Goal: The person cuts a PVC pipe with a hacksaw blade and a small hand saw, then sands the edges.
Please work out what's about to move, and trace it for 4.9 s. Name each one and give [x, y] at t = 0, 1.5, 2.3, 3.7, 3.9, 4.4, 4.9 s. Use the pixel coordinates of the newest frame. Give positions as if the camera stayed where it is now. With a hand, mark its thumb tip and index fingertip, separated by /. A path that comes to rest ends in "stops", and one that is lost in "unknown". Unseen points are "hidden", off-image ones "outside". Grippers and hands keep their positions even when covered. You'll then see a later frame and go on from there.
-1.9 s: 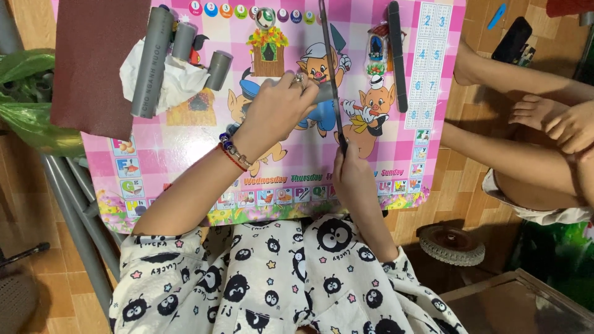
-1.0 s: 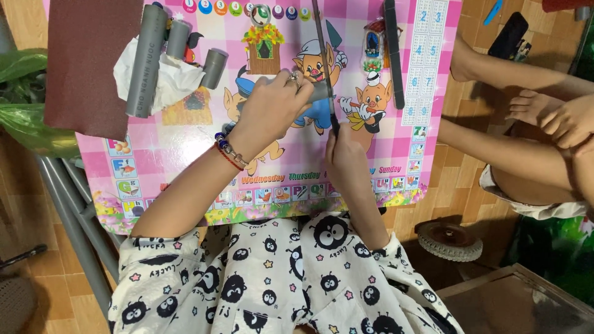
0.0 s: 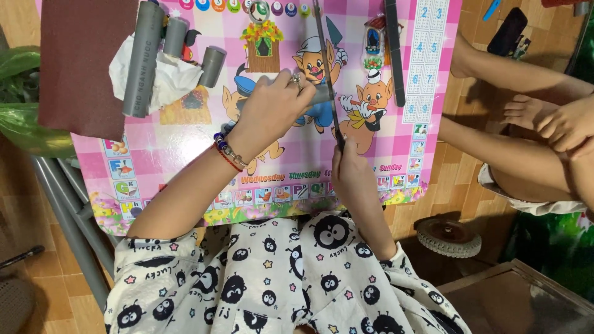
small black-handled hand saw: [329, 83] [332, 82] [327, 84] [329, 75] [330, 83] [328, 68] [327, 83]
right hand: [339, 149]/[340, 150] [338, 152]/[336, 152] [335, 149]/[335, 149] [334, 139]/[333, 140] [335, 145]/[336, 148] [334, 130]/[333, 133] [338, 152]/[340, 153]

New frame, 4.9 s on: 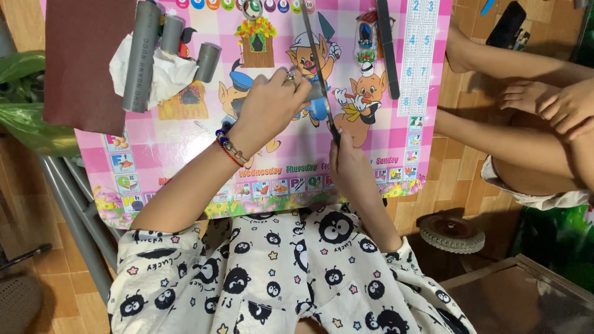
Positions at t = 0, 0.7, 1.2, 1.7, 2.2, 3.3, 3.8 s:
grey PVC pipe piece: [312, 91] [311, 92] [311, 92] [311, 94] [313, 100] [303, 92] [296, 86]
small black-handled hand saw: [320, 79] [320, 80] [322, 86] [324, 93] [322, 89] [334, 114] [368, 23]
left hand: [312, 98]/[300, 80] [309, 97]/[299, 80] [309, 98]/[298, 82] [310, 101]/[295, 86] [307, 103]/[295, 83] [302, 99]/[289, 74] [297, 97]/[288, 79]
right hand: [334, 146]/[336, 147] [336, 149]/[340, 153] [334, 153]/[338, 154] [338, 155]/[341, 158] [334, 152]/[338, 148] [358, 171]/[360, 175] [364, 78]/[369, 63]

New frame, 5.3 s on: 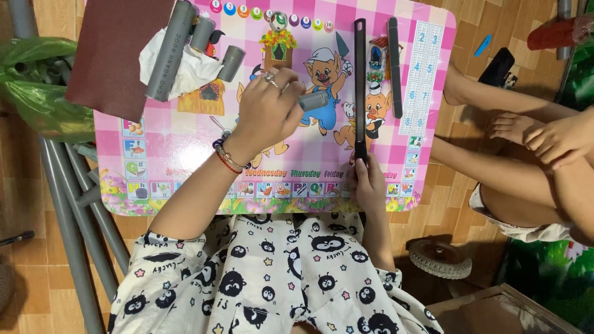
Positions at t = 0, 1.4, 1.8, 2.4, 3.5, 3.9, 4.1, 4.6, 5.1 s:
grey PVC pipe piece: [306, 102] hidden hidden [297, 103] [305, 96] [302, 99] [298, 84] [283, 63] [281, 62]
small black-handled hand saw: [360, 100] [374, 92] [378, 92] [375, 93] [367, 96] [370, 96] [372, 95] [374, 146] [375, 136]
right hand: [363, 159]/[353, 159] [369, 158]/[358, 156] [368, 158]/[361, 154] [371, 158]/[360, 155] [367, 159]/[356, 158] [369, 160]/[357, 159] [371, 163]/[362, 162] [409, 178]/[404, 162] [408, 171]/[409, 150]

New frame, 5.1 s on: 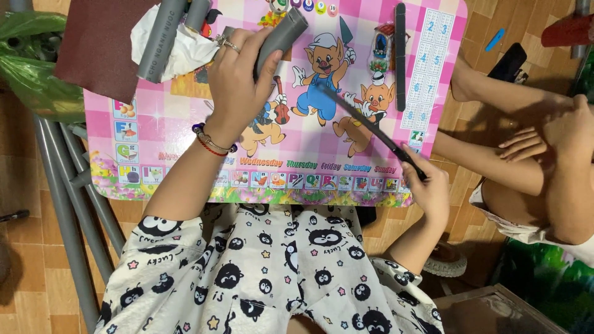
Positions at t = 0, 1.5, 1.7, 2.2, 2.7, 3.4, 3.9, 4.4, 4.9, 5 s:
grey PVC pipe piece: [275, 45] [283, 48] [291, 52] [306, 58] [301, 62] [301, 68] [300, 68] [304, 66] [305, 78] [306, 84]
small black-handled hand saw: [373, 130] [390, 118] [359, 129] [348, 67] [317, 60] [318, 53] [316, 53] [389, 80] [336, 57] [347, 70]
left hand: [279, 50]/[272, 29] [287, 55]/[279, 34] [292, 58]/[288, 37] [308, 66]/[301, 47] [307, 66]/[295, 53] [301, 70]/[296, 54] [303, 77]/[296, 54] [302, 75]/[298, 52] [305, 89]/[305, 56] [305, 95]/[306, 71]
right hand: [405, 167]/[407, 146] [412, 167]/[415, 148] [394, 167]/[397, 144] [344, 137]/[338, 124] [331, 135]/[321, 123] [329, 133]/[322, 122] [327, 134]/[321, 123] [364, 133]/[362, 123] [343, 145]/[341, 130] [344, 143]/[342, 127]

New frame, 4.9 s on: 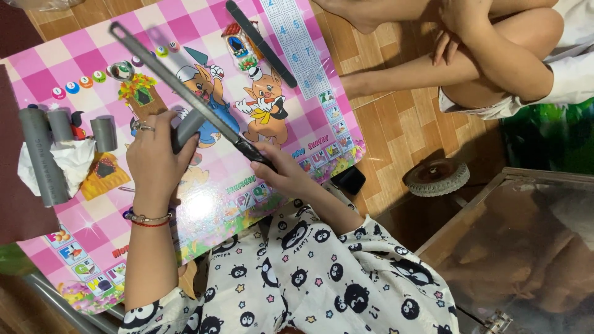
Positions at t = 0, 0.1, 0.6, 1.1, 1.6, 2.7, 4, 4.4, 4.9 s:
grey PVC pipe piece: [185, 131] [188, 136] [174, 130] [174, 130] [174, 130] [189, 128] [195, 136] [197, 135] [204, 132]
small black-handled hand saw: [195, 100] [215, 102] [252, 76] [241, 82] [360, 86] [220, 123] [229, 118] [226, 116] [221, 107]
left hand: [197, 136]/[175, 114] [200, 141]/[184, 124] [139, 136]/[154, 148] [130, 121]/[135, 118] [126, 137]/[100, 99] [205, 128]/[187, 115] [214, 133]/[197, 120] [214, 132]/[195, 118] [214, 135]/[196, 127]
right hand: [255, 161]/[246, 149] [256, 158]/[248, 145] [273, 139]/[266, 129] [268, 146]/[261, 136] [350, 109]/[345, 104] [265, 167]/[259, 159] [271, 175]/[266, 164] [265, 175]/[261, 164] [261, 166]/[267, 161]

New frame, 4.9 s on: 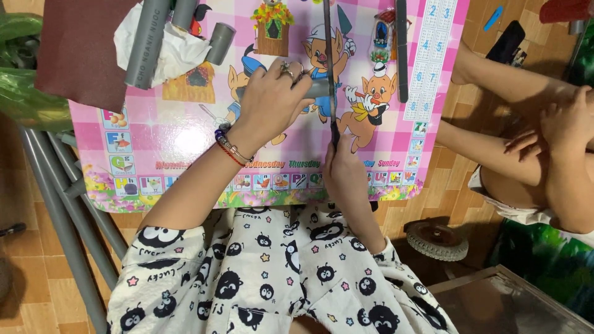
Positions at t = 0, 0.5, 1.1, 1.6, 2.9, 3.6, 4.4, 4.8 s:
small black-handled hand saw: [330, 74] [329, 76] [328, 68] [328, 73] [339, 105] [332, 111] [339, 101] [339, 102]
left hand: [309, 97]/[301, 80] [308, 97]/[302, 78] [310, 101]/[303, 82] [311, 101]/[302, 85] [313, 85]/[302, 69] [317, 96]/[309, 71] [319, 95]/[305, 75] [319, 95]/[305, 75]
right hand: [331, 150]/[339, 149] [335, 151]/[343, 149] [330, 137]/[340, 130] [334, 148]/[340, 146] [351, 172]/[346, 170] [345, 178]/[340, 167] [346, 171]/[347, 164] [344, 171]/[346, 166]

